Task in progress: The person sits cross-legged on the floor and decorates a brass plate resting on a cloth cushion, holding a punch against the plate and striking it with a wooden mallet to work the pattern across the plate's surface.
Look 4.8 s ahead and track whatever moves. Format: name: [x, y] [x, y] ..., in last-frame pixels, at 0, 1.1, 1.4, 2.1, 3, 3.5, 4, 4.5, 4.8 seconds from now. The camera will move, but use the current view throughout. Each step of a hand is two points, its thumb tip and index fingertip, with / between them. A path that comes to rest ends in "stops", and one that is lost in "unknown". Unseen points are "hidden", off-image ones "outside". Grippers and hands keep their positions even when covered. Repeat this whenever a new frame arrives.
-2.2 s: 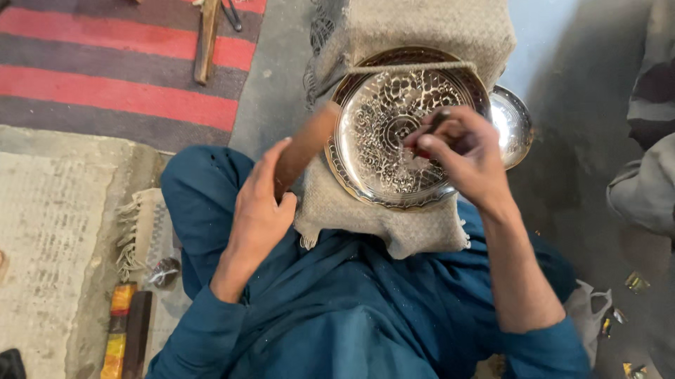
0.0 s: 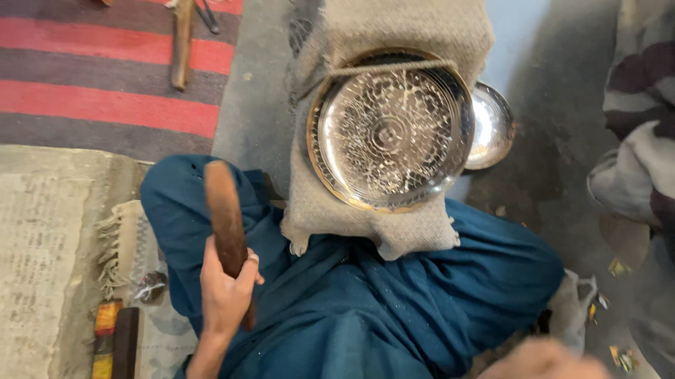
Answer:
wooden mallet: [230, 238] [288, 193] [293, 168] [299, 159] [292, 166] [288, 146] [288, 167] [288, 160] [295, 155]
left hand: [253, 254]/[241, 236] [286, 229]/[271, 190] [289, 210]/[272, 157] [291, 200]/[281, 146] [275, 183]/[289, 135] [286, 183]/[267, 131] [275, 182]/[289, 136] [286, 201]/[273, 148] [291, 198]/[275, 143]
right hand: outside [375, 161]/[363, 137] [372, 164]/[361, 142] [373, 161]/[365, 134] [370, 161]/[369, 145] [372, 160]/[365, 136] [372, 161]/[369, 146] [378, 159]/[363, 134] [378, 161]/[362, 137]

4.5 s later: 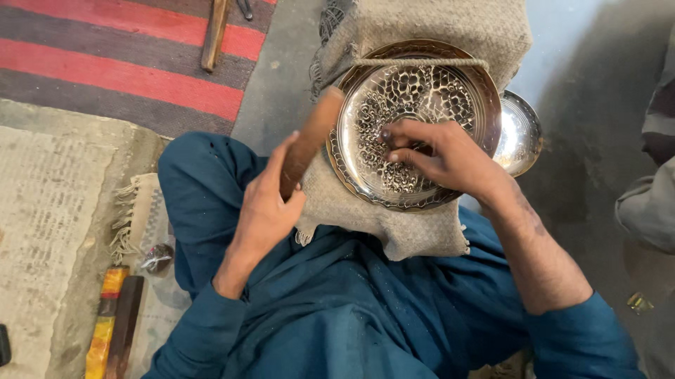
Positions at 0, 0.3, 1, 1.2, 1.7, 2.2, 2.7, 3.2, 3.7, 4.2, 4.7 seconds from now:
wooden mallet: [304, 148] [311, 144] [312, 144] [309, 135] [314, 145] [307, 152] [308, 135] [301, 157] [315, 128] [302, 141] [308, 146]
left hand: [298, 189]/[291, 135] [303, 187]/[293, 129] [297, 182]/[295, 129] [300, 178]/[291, 119] [302, 175]/[303, 118] [289, 168]/[303, 120] [299, 172]/[289, 118] [287, 176]/[303, 128] [303, 171]/[296, 113] [287, 168]/[296, 117] [291, 160]/[313, 114]
right hand: [394, 157]/[382, 131] [394, 159]/[381, 133] [392, 157]/[388, 129] [391, 159]/[389, 132] [390, 157]/[387, 132] [391, 157]/[391, 137] [393, 157]/[388, 131] [393, 157]/[388, 131] [398, 157]/[397, 132] [400, 153]/[397, 127] [399, 156]/[399, 133]

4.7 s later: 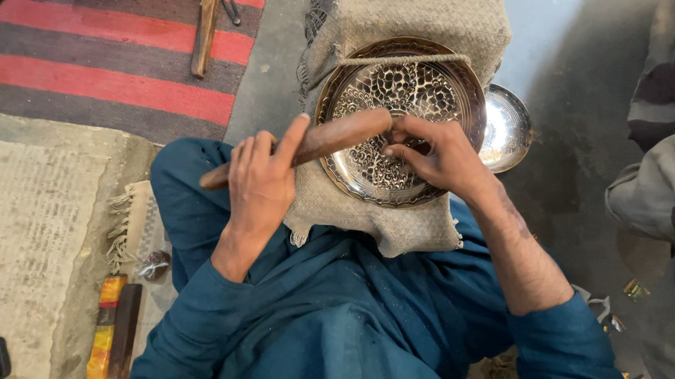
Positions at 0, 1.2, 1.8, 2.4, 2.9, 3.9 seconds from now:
wooden mallet: [299, 147] [299, 148] [288, 127] [323, 126] [304, 128] [331, 113]
small metal punch: [389, 136] [390, 135] [407, 130] [414, 134] stops
left hand: [283, 162]/[303, 115] [281, 158]/[301, 117] [276, 167]/[270, 118] [299, 160]/[315, 106] [291, 134]/[327, 94] [308, 136]/[336, 80]
right hand: [390, 153]/[389, 131] [389, 150]/[388, 131] [404, 142]/[410, 125] stops

